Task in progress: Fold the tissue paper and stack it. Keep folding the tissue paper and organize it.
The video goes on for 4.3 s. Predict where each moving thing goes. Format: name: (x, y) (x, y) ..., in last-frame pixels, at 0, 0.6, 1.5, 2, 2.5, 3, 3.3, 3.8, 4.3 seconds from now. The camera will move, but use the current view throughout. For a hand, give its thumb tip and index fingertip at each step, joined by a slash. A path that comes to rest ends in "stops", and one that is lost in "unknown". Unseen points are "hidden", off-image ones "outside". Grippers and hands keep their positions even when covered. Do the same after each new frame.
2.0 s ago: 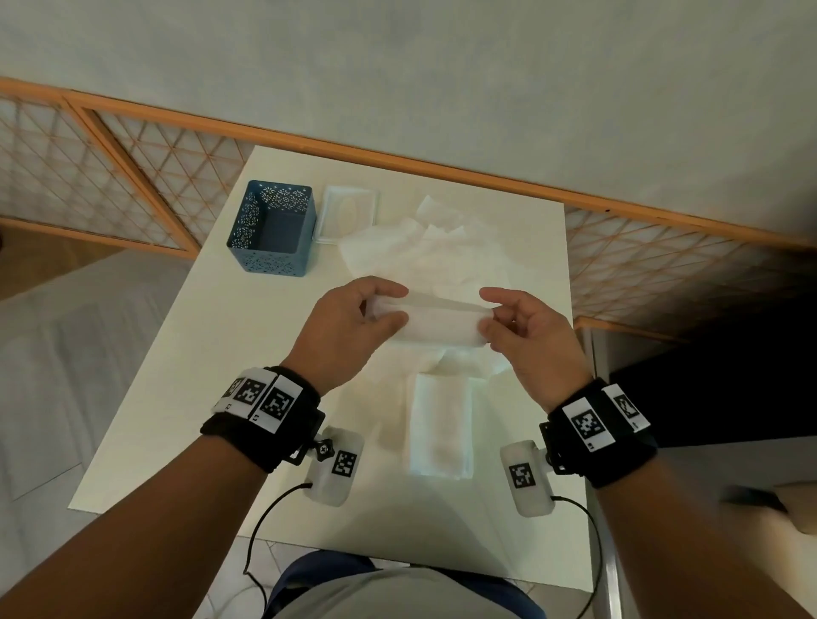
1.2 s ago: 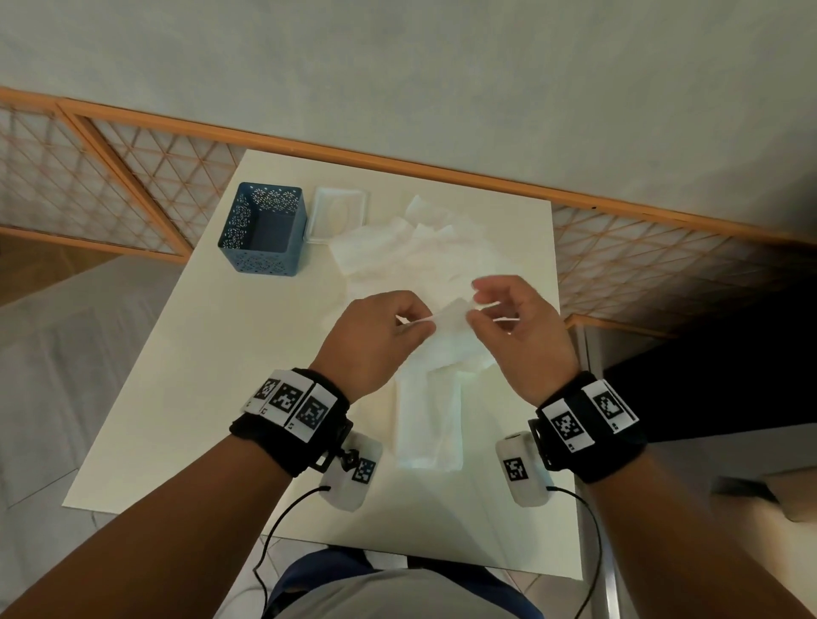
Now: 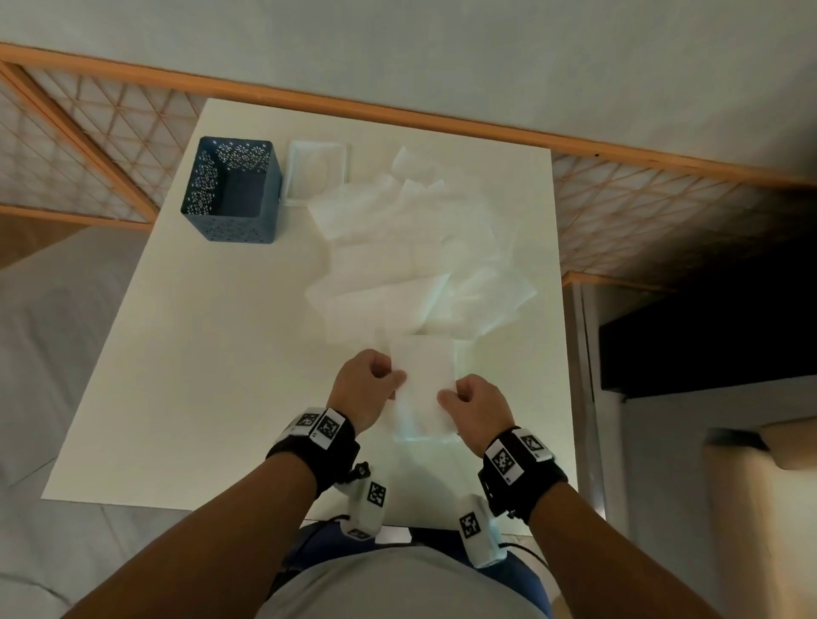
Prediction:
white tissue sheet: (382, 308) (382, 308) (382, 308) (426, 285) (426, 252) (428, 304) (424, 351) (423, 381) (421, 385)
left hand: (402, 373)/(391, 374) (400, 374)/(388, 369) (387, 289)/(376, 279) (426, 272)/(418, 276) (416, 251)/(411, 262) (414, 283)/(399, 317) (405, 335)/(404, 343) (403, 364)/(392, 360) (381, 325)/(369, 333)
right hand: (443, 390)/(450, 399) (442, 397)/(457, 415) (463, 313)/(471, 326) (460, 303)/(467, 313) (445, 257)/(431, 265) (442, 291)/(431, 299) (435, 338)/(437, 344) (444, 375)/(448, 379) (445, 374)/(458, 382)

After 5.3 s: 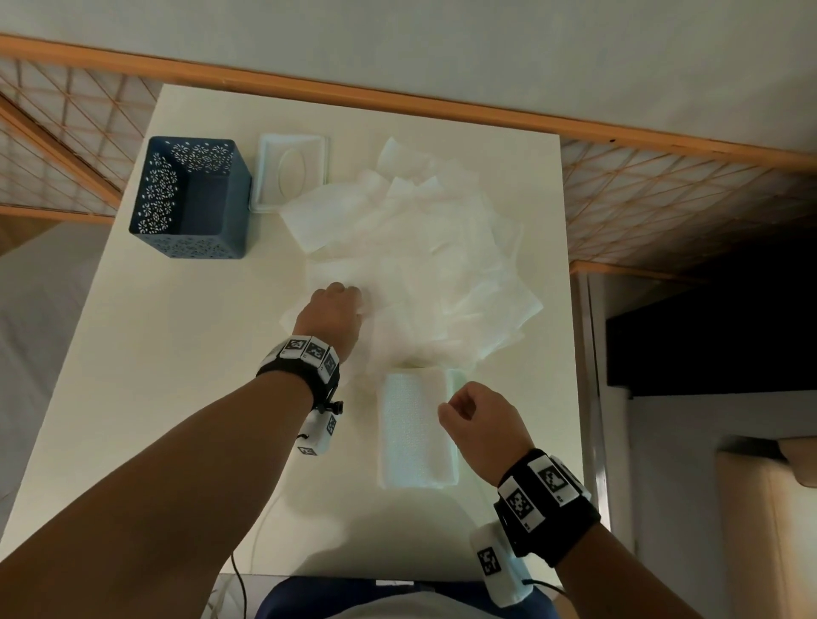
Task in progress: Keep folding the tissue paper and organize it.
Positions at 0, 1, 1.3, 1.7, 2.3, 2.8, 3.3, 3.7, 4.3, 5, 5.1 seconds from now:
white tissue sheet: (368, 324) (382, 322) (386, 335) (389, 313) (414, 299) (406, 333) (387, 343) (385, 326) (386, 391) (411, 407) (397, 402)
left hand: (353, 312)/(353, 314) (372, 331)/(361, 308) (413, 369)/(381, 312) (379, 311)/(368, 316) (398, 285)/(411, 269) (356, 312)/(361, 332) (357, 297)/(393, 320) (376, 317)/(386, 318) (399, 352)/(406, 356) (409, 382)/(414, 390) (368, 351)/(390, 379)
right hand: (445, 406)/(454, 416) (405, 340)/(414, 349) (395, 325)/(397, 330) (406, 274)/(410, 292) (467, 281)/(427, 289) (460, 328)/(468, 335) (400, 353)/(405, 309) (391, 369)/(404, 322) (428, 363)/(426, 351) (453, 353)/(427, 390) (434, 373)/(428, 400)

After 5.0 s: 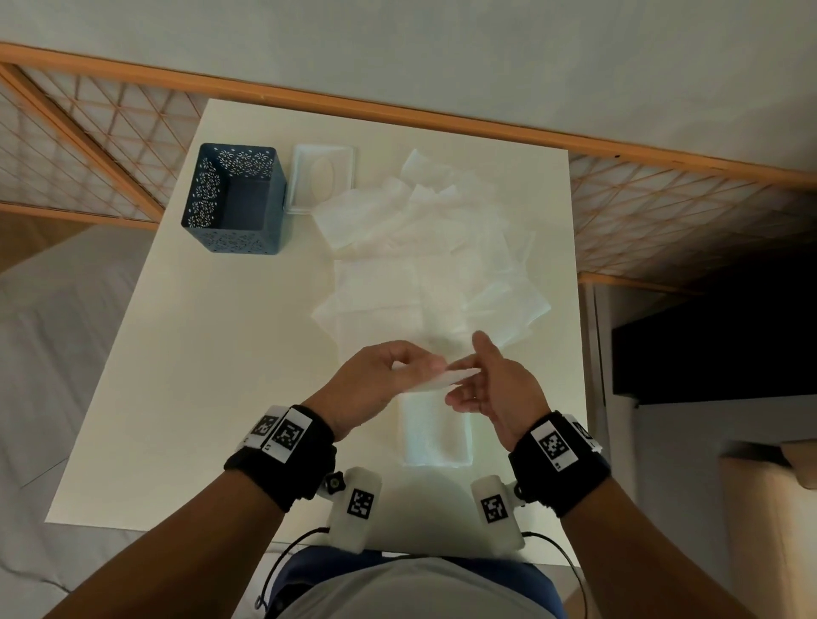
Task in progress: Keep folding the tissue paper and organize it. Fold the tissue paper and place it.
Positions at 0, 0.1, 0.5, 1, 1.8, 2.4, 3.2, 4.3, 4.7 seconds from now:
white tissue sheet: (437, 379) (424, 375) (430, 397) (432, 409) (433, 410) (434, 420) stops
white tissue sheet: (379, 301) (379, 301) (379, 301) (379, 301) (379, 301) (379, 301) (394, 297) (464, 302) (452, 306)
left hand: (437, 354)/(439, 365) (400, 328)/(416, 357) (419, 376)/(403, 379) (414, 386)/(406, 377) (412, 383)/(391, 372) (380, 338)/(374, 336) (383, 331)/(371, 318) (421, 280)/(418, 273) (409, 306)/(412, 284)
right hand: (473, 336)/(448, 370) (455, 353)/(449, 378) (453, 389)/(465, 378) (456, 408)/(459, 417) (456, 400)/(468, 411) (432, 306)/(444, 321) (424, 295)/(437, 301) (494, 301)/(490, 282) (489, 319)/(478, 294)

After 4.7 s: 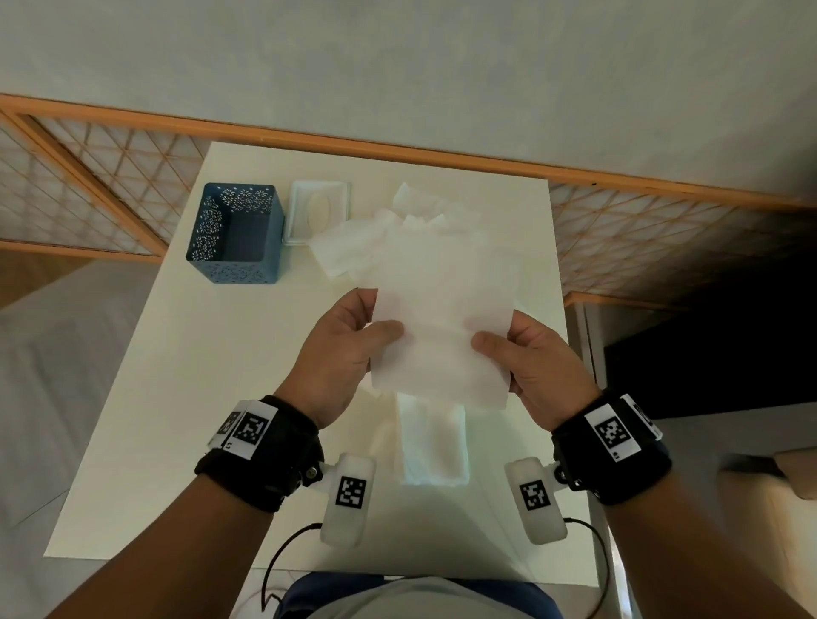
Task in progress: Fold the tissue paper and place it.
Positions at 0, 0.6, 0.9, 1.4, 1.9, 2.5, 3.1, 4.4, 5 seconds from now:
white tissue sheet: (442, 327) (441, 352) (439, 358) (438, 393) (437, 421) (429, 428) stops
white tissue sheet: hidden hidden hidden (398, 324) (398, 324) (398, 324) (398, 324) (401, 269) (431, 264)
left hand: (401, 328)/(404, 307) (379, 306)/(398, 301) (395, 311)/(395, 308) (408, 368)/(401, 344) (417, 414)/(410, 423) (405, 431)/(397, 444) (407, 432)/(389, 446) (404, 334)/(392, 325) (404, 324)/(414, 286)
right hand: (476, 337)/(465, 315) (503, 345)/(495, 343) (506, 345)/(483, 328) (462, 369)/(457, 357) (449, 392)/(443, 371) (446, 395)/(459, 396) (443, 392)/(465, 393) (437, 297)/(446, 304) (448, 293)/(433, 291)

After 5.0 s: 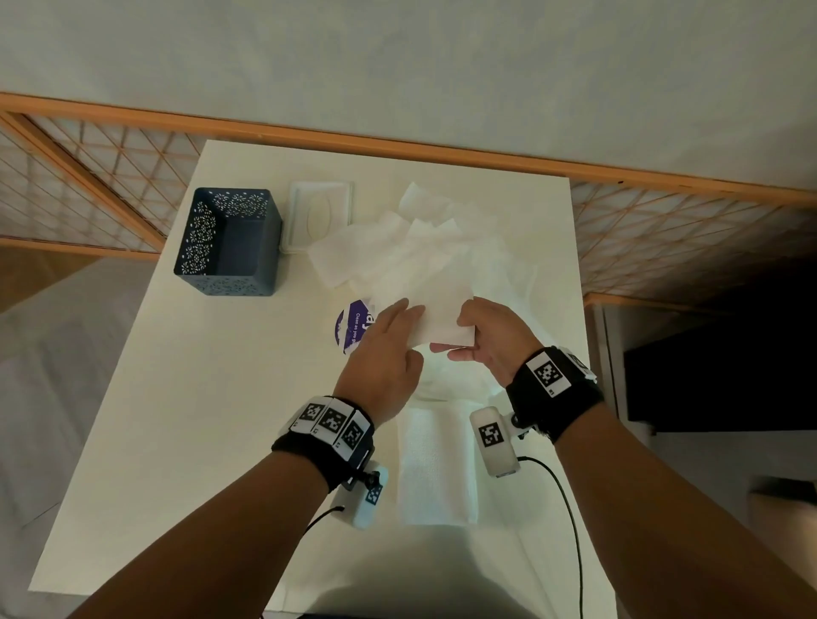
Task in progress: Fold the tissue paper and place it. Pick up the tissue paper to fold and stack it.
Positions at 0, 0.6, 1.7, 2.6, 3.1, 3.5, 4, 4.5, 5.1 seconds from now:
white tissue sheet: (434, 306) (442, 318) (434, 304) (445, 318) (448, 292) (454, 324) (444, 325) (439, 358) (440, 360)
left hand: (407, 349)/(419, 306) (414, 294)/(389, 321) (412, 298)/(381, 261) (410, 280)/(410, 273) (403, 294)/(380, 279) (423, 291)/(401, 273) (410, 297)/(410, 295) (388, 319)/(399, 311) (404, 326)/(400, 317)
right hand: (457, 318)/(439, 313) (467, 297)/(465, 293) (458, 299)/(450, 293) (483, 275)/(477, 266) (501, 265)/(497, 257) (501, 271)/(508, 283) (483, 315)/(472, 304) (494, 328)/(488, 326) (506, 322)/(486, 310)

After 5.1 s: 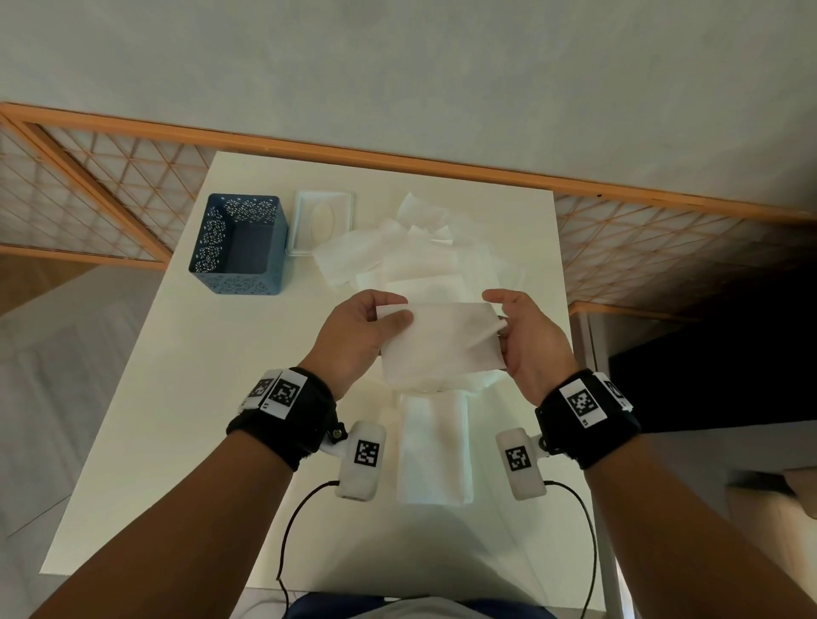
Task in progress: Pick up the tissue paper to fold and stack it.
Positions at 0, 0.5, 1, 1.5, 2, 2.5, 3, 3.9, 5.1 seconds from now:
white tissue sheet: (440, 340) (447, 394) (436, 447) stops
white tissue sheet: hidden (464, 329) (464, 329) (464, 329) (464, 329) (432, 291) (452, 276) (421, 276) (439, 285)
left hand: (407, 314)/(403, 307) (422, 403)/(410, 402) (414, 462)/(404, 486) (420, 467)/(387, 496) (398, 405)/(371, 428) (418, 331)/(404, 318) (450, 313)/(437, 268) (397, 267)/(414, 265) (396, 271)/(385, 284)
right hand: (498, 311)/(479, 301) (468, 353)/(471, 336) (429, 402)/(429, 402) (429, 405)/(435, 399) (460, 301)/(482, 302) (454, 290)/(460, 298) (453, 273)/(456, 282) (458, 257)/(427, 282) (455, 303)/(441, 281)

